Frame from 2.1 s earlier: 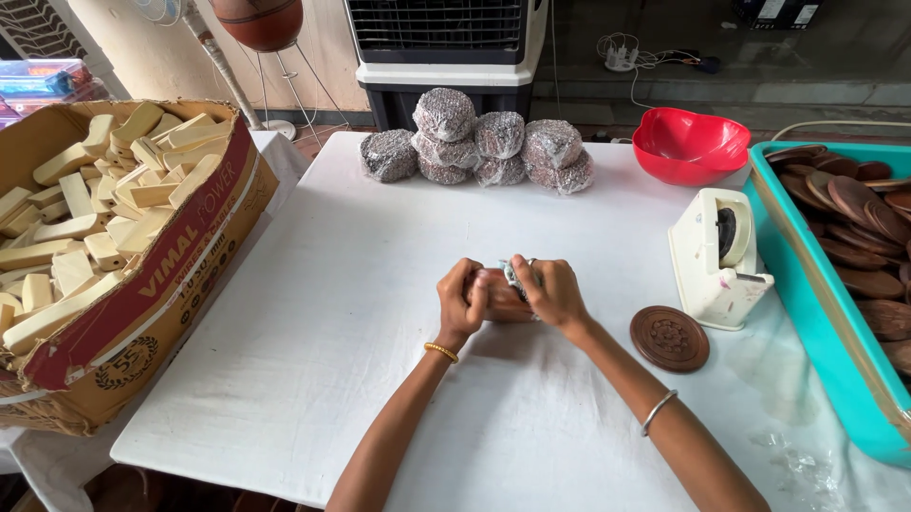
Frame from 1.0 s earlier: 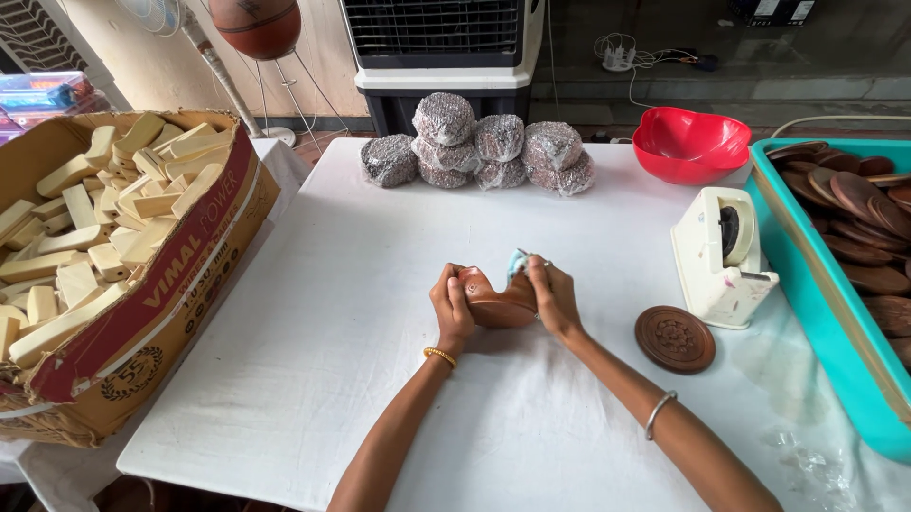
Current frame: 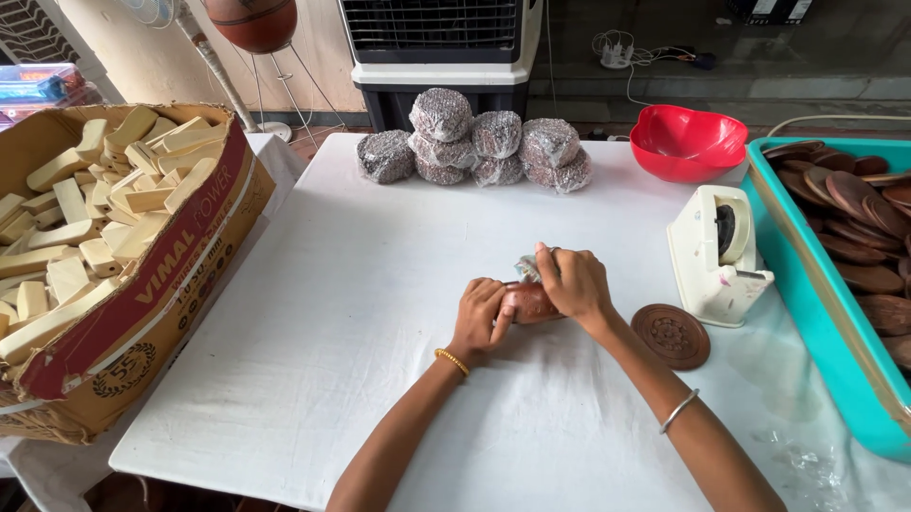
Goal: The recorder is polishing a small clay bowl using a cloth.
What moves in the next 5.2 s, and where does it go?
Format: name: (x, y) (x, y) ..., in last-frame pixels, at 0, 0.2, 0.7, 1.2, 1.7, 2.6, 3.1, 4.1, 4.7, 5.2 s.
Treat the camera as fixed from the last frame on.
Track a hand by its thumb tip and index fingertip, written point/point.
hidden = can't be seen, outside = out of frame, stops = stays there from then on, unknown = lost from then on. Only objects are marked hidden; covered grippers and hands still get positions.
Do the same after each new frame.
small brown clay bowl: (530, 302) (517, 281) (518, 276) (519, 271) (508, 290) (510, 286) (518, 281) (531, 271) (520, 289) (502, 276)
light blue patterned cloth: (530, 267) (502, 289) (529, 281) (556, 256) (507, 263) (520, 259) (504, 269) (500, 276) (540, 254) (536, 279)
left hand: (506, 301)/(504, 291) (536, 334)/(515, 310) (521, 315)/(514, 306) (530, 298)/(516, 286) (524, 310)/(514, 294) (528, 308)/(513, 294) (511, 318)/(507, 310) (511, 316)/(506, 291) (530, 314)/(517, 295) (528, 320)/(463, 247)
right hand: (537, 244)/(547, 278) (512, 270)/(533, 295) (493, 283)/(500, 277) (559, 241)/(535, 247) (513, 264)/(513, 248) (534, 249)/(524, 239) (484, 288)/(479, 269) (475, 305)/(467, 282) (552, 239)/(534, 261) (539, 243)/(526, 263)

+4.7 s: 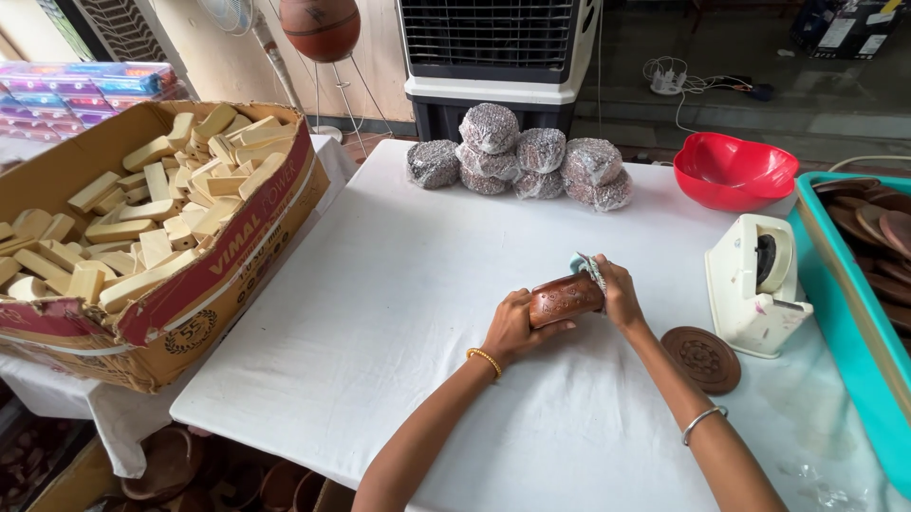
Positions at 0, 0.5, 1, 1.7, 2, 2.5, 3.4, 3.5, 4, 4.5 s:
small brown clay bowl: (564, 300) (547, 286) (528, 282) (534, 281) (522, 281) (511, 282) (534, 283) (541, 280) (540, 282) (521, 282)
light blue patterned cloth: (587, 269) (580, 293) (561, 279) (530, 312) (541, 297) (539, 308) (540, 302) (551, 293) (521, 337) (585, 297)
left hand: (572, 326)/(560, 306) (569, 332)/(511, 254) (535, 296)/(510, 261) (516, 287)/(538, 273) (528, 297)/(496, 263) (500, 285)/(503, 260) (520, 298)/(532, 263) (537, 312)/(533, 263) (495, 284)/(533, 269) (477, 277)/(530, 275)
right hand: (600, 254)/(579, 275) (586, 257)/(571, 276) (572, 283)/(558, 293) (529, 319)/(544, 297) (533, 298)/(545, 315) (534, 328)/(542, 300) (533, 316)/(533, 320) (550, 304)/(538, 315) (518, 347)/(509, 315) (589, 295)/(597, 284)

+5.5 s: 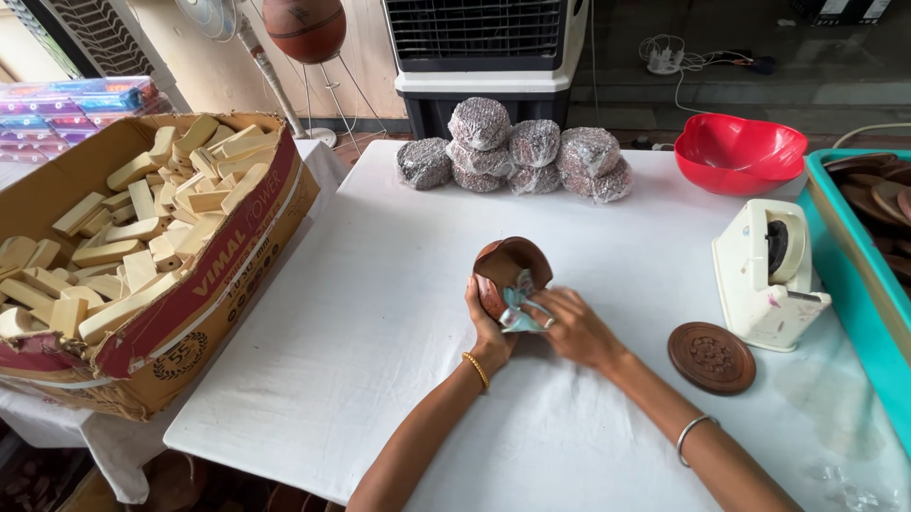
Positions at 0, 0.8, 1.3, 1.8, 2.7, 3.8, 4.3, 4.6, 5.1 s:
small brown clay bowl: (511, 276) (511, 272) (499, 263) (508, 266) (516, 264) (553, 289) (559, 296) (566, 332) (570, 317)
light blue patterned cloth: (522, 304) (526, 307) (490, 317) (512, 308) (515, 294) (562, 310) (574, 311) (592, 305) (601, 317)
left hand: (469, 281)/(511, 270) (476, 278)/(498, 260) (472, 273)/(502, 259) (479, 275)/(509, 261) (508, 276)/(506, 253) (554, 300)/(534, 256) (564, 312)/(539, 262) (566, 327)/(561, 271) (581, 347)/(558, 275)
right hand: (540, 325)/(519, 310) (560, 313)/(527, 295) (515, 316)/(504, 295) (528, 321)/(524, 292) (522, 305)/(528, 269) (566, 319)/(563, 322) (588, 324)/(586, 320) (602, 317)/(602, 300) (599, 326)/(611, 302)

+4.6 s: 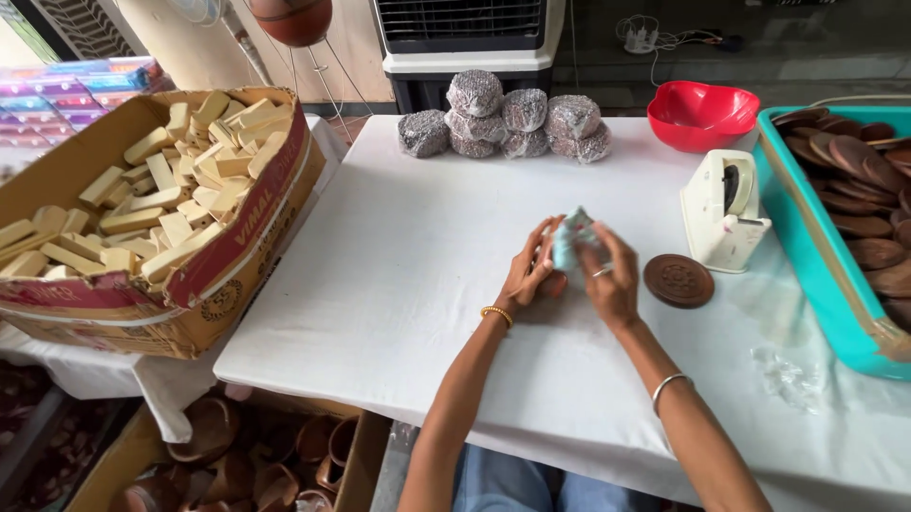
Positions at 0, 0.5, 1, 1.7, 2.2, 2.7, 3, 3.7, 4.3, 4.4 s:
small brown clay bowl: (551, 267) (554, 253) (555, 253) (536, 237) (560, 243) (528, 245) (524, 235) (528, 235) (548, 227) (549, 225)
light blue patterned cloth: (572, 239) (580, 253) (567, 262) (545, 271) (578, 262) (543, 251) (535, 229) (550, 255) (564, 256) (560, 251)
left hand: (550, 262)/(545, 216) (564, 275)/(542, 218) (557, 272)/(542, 216) (524, 244)/(527, 215) (567, 269)/(534, 221) (508, 239)/(526, 226) (509, 225)/(524, 219) (503, 230)/(517, 222) (559, 244)/(530, 197) (554, 241)/(532, 198)
right hand: (581, 250)/(581, 233) (579, 261)/(589, 239) (565, 269)/(567, 255) (551, 282)/(561, 246) (583, 269)/(574, 261) (547, 255)/(548, 247) (538, 231)/(545, 227) (551, 260)/(552, 249) (567, 248)/(562, 266) (564, 250)/(562, 258)

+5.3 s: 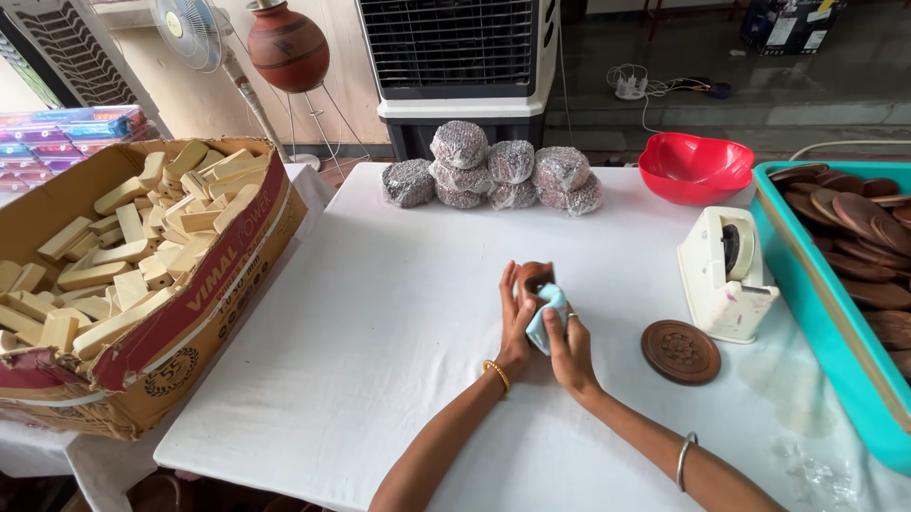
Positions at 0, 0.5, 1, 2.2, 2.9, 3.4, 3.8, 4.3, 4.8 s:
light blue patterned cloth: (547, 317) (548, 320) (560, 293) (570, 289) (554, 312) (540, 319) (558, 315) (548, 317) (539, 305)
left hand: (533, 304)/(511, 263) (525, 296)/(551, 293) (522, 293)/(542, 280) (512, 290)/(531, 278) (503, 288)/(523, 279) (513, 289)/(530, 274) (527, 298)/(546, 278) (524, 298)/(537, 279) (507, 292)/(545, 286)
right hand: (548, 314)/(541, 302) (552, 344)/(555, 313) (562, 297)/(554, 293) (571, 291)/(566, 283) (552, 333)/(537, 306) (535, 329)/(539, 314) (557, 328)/(553, 296) (549, 324)/(548, 303) (555, 323)/(534, 313)

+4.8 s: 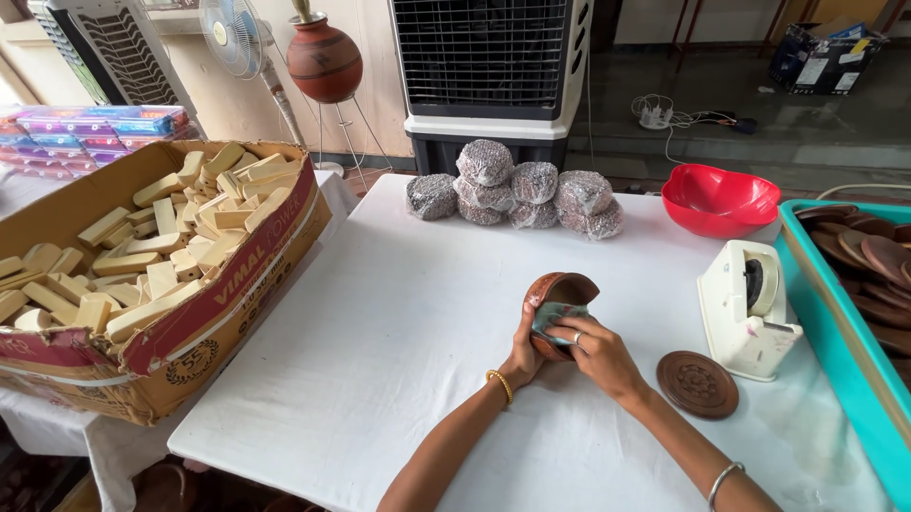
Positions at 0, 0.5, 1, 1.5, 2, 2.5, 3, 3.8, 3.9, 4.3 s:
small brown clay bowl: (558, 311) (571, 317) (559, 315) (571, 329) (571, 328) (570, 326) (573, 344) (580, 321) (566, 305) (546, 314)
light blue patterned cloth: (558, 320) (585, 316) (589, 309) (581, 283) (552, 306) (594, 290) (554, 306) (607, 305) (606, 300) (575, 289)
left hand: (527, 305)/(564, 301) (564, 331)/(571, 312) (538, 306)/(557, 298) (566, 352)/(570, 311) (566, 337)/(562, 314) (565, 353)/(571, 298) (569, 338)/(568, 314) (596, 366)/(551, 281) (578, 343)/(545, 287) (531, 310)/(520, 286)
right hand: (573, 339)/(553, 327) (583, 325)/(586, 312) (606, 295)/(603, 289) (610, 299)/(592, 274) (581, 321)/(536, 323) (608, 308)/(606, 283) (574, 317)/(539, 306) (608, 314)/(613, 309) (604, 316)/(613, 302) (602, 307)/(590, 299)

